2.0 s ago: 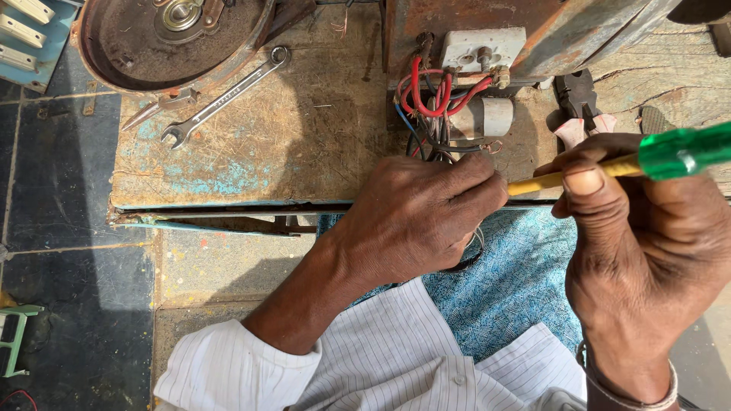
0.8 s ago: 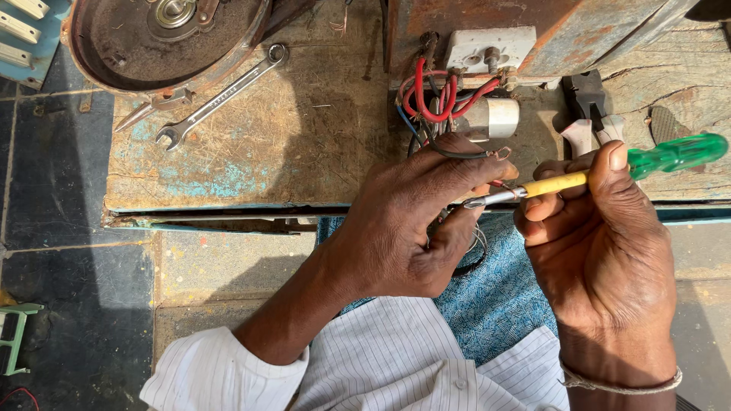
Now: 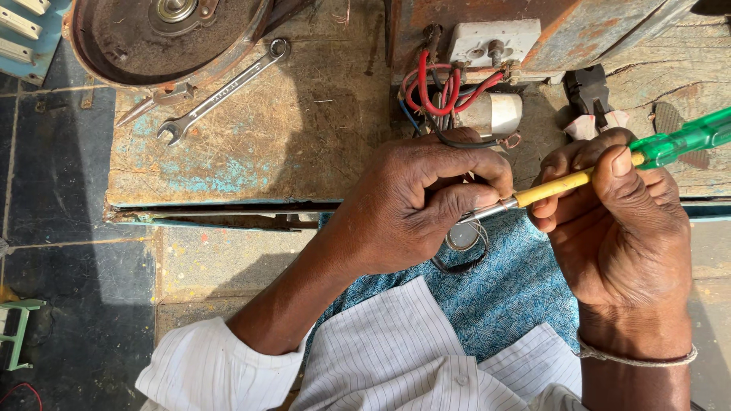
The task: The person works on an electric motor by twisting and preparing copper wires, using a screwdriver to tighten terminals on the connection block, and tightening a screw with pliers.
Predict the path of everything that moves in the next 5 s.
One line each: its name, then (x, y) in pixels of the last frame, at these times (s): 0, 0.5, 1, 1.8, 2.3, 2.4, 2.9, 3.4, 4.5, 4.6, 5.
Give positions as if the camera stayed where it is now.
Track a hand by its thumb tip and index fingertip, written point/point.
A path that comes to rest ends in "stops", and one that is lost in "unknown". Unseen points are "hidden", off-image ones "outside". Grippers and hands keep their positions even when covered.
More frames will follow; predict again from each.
green-handled screwdriver with yellow shaft: (617, 166) (616, 169) (590, 183) (711, 201) (639, 194) (644, 192) (689, 151) (686, 142) (660, 150) stops
pliers with pale pink handles: (596, 119) (596, 119) (596, 119) (596, 119) (596, 119) (596, 119) (596, 119) (596, 119) (562, 247) (562, 249) (542, 240)
red wire with looped copper end: (471, 178) (470, 172) (470, 166) hidden hidden hidden (491, 179) (479, 186) (494, 165) stops
left hand: (496, 194)/(504, 189) (497, 189)/(509, 185) (503, 196)/(512, 177) (507, 200)/(502, 189) (495, 190)/(496, 178) (493, 190)/(492, 183) (504, 189)/(516, 173) (467, 184)/(492, 162) (490, 174)/(498, 151) (492, 175)/(500, 151) (493, 173)/(504, 147)
right hand: (625, 153)/(588, 188) (629, 153)/(595, 183) (621, 163)/(575, 170) outside/(677, 205) (606, 217)/(596, 209) (619, 225)/(632, 204) (657, 165)/(685, 142) (568, 196)/(666, 149) (519, 318)/(526, 245) (527, 302)/(537, 240) (528, 278)/(555, 210)

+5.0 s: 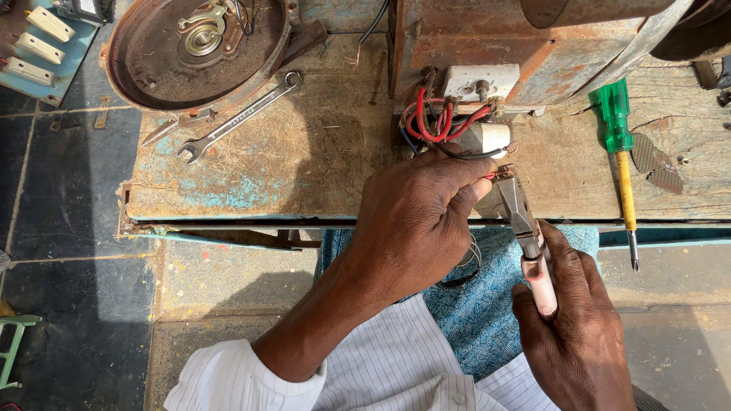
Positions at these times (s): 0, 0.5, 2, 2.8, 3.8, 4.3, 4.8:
pliers with pale pink handles: (530, 249) (527, 246) (518, 250) (518, 252) (549, 250) (533, 271) (518, 266)
black wire with looped copper end: (475, 155) (475, 155) (475, 155) (475, 155) (465, 167) (454, 182) (475, 176)
left hand: (484, 185)/(492, 162) (477, 185)/(485, 168) (480, 184)/(481, 170) (481, 184)/(487, 166) (459, 200)/(476, 161) (434, 203)/(464, 156) (455, 190)/(469, 167)
right hand: (519, 287)/(542, 223) (520, 280)/(542, 228) (500, 282)/(506, 263) (496, 274)/(510, 269) (522, 287)/(501, 276) (502, 304)/(514, 255) (487, 294)/(502, 253)

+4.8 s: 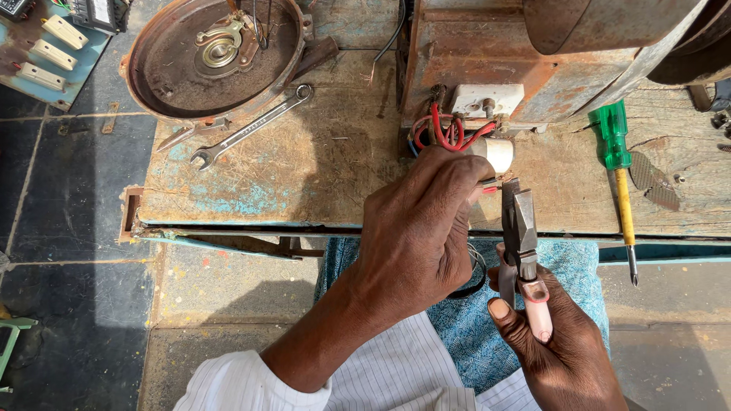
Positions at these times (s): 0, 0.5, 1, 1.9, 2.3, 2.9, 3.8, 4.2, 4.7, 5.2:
pliers with pale pink handles: (523, 272) (512, 262) (508, 269) (514, 267) (513, 268) (507, 276) (508, 272) (527, 269) (516, 273) (509, 275)
left hand: (465, 196)/(480, 175) (481, 185)/(482, 179) (479, 192)/(484, 180) (479, 188)/(485, 183) (476, 192)/(485, 181) (476, 193)/(486, 179) (476, 192)/(484, 180) (475, 193)/(485, 179) (479, 190)/(486, 178) (480, 190)/(480, 187)
right hand: (491, 300)/(505, 261) (477, 284)/(499, 265) (473, 291)/(481, 280) (482, 293)/(501, 268) (479, 293)/(496, 279) (477, 303)/(483, 280) (476, 306)/(483, 275) (500, 309)/(503, 258) (486, 309)/(494, 288) (476, 308)/(482, 277)

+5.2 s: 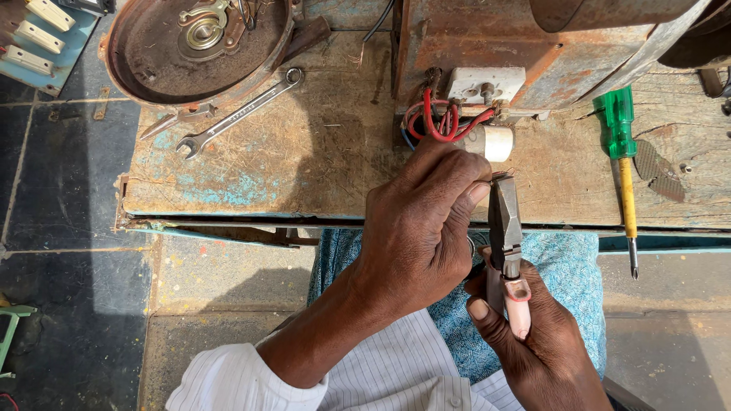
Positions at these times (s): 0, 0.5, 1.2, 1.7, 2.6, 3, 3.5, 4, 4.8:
pliers with pale pink handles: (509, 269) (507, 273) (580, 197) (564, 180) (519, 122) stops
red wire with looped copper end: hidden hidden hidden hidden (464, 195) (460, 195) (451, 204) (426, 198) (483, 184)
black wire with looped copper end: (487, 180) (486, 177) (489, 182) (490, 181) (404, 190) (422, 218) (424, 212) (407, 221) (452, 217)
left hand: (482, 184)/(482, 181) (479, 181)/(479, 181) (476, 191)/(493, 165) (467, 193)/(485, 166) (422, 214)/(430, 170) (418, 197)/(420, 178) (432, 208)/(430, 171) (416, 197)/(423, 185) (434, 215)/(446, 170)
right hand: (474, 302)/(482, 270) (473, 311)/(476, 280) (559, 256)/(614, 189) (542, 233)/(593, 177) (496, 216)/(495, 191) (499, 203)/(494, 189) (489, 218)/(468, 215) (477, 222)/(466, 203) (485, 202)/(484, 183)

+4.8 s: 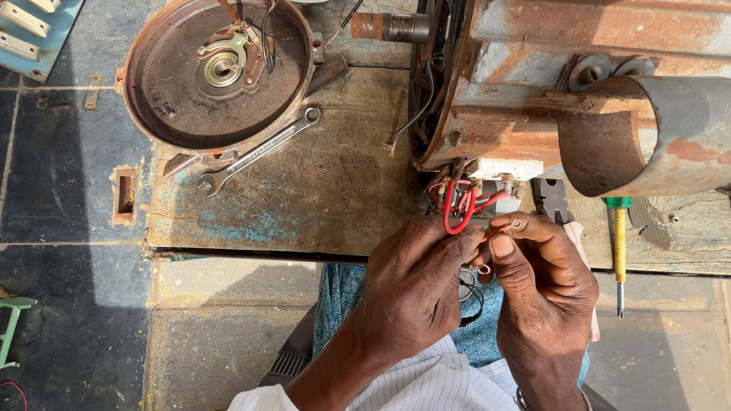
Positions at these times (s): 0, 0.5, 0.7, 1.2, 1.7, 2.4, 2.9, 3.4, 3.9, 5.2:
red wire with looped copper end: (498, 229) (473, 227) (468, 227) (436, 227) (460, 198) (501, 198) (500, 195) (494, 186) (485, 187) (499, 183)
black wire with looped copper end: (474, 267) (434, 269) (426, 269) (422, 267) (434, 244) hidden hidden hidden (418, 254) (486, 205)
left hand: (454, 259)/(474, 227) (440, 249)/(441, 220) (444, 247)/(442, 215) (420, 239)/(423, 235) (422, 216)/(439, 199) (494, 222)/(474, 217) (485, 220)/(479, 202) (483, 210)/(470, 198) (457, 240)/(453, 217) (455, 208)/(481, 188)
right hand: (500, 248)/(499, 228) (481, 240)/(477, 225) (468, 238)/(462, 222) (434, 242)/(434, 233) (497, 227)/(503, 210) (505, 208)/(523, 186) (503, 205)/(523, 196) (492, 192)/(528, 180) (494, 192)/(521, 190) (503, 215)/(532, 183)

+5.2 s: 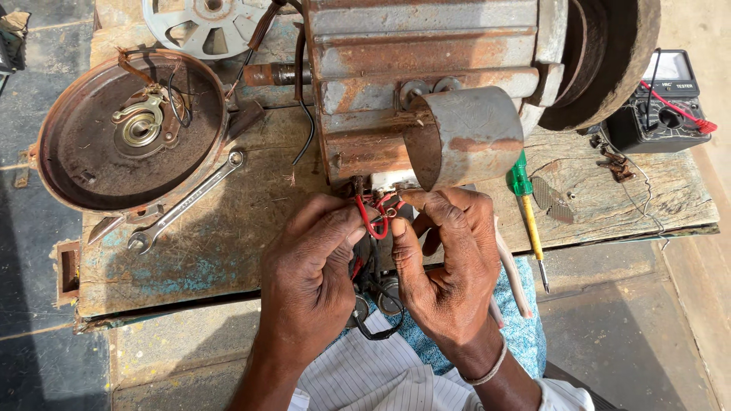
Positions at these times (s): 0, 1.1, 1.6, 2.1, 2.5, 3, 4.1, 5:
black wire with looped copper end: (378, 219) (389, 217) (387, 209) (387, 203) (385, 200) (389, 199) (388, 206) (388, 199)
left hand: (353, 227)/(370, 206) (372, 224)/(370, 204) (368, 222)/(365, 202) (379, 213)/(365, 211) (384, 210)/(359, 213) (384, 202)/(358, 213) (390, 221)/(373, 194) (380, 207)/(368, 198)
right hand: (394, 226)/(411, 194) (405, 221)/(412, 207) (403, 213)/(409, 200) (410, 204)/(415, 197) (408, 198)/(421, 189) (405, 197)/(425, 200) (409, 204)/(429, 206) (410, 202)/(427, 200)

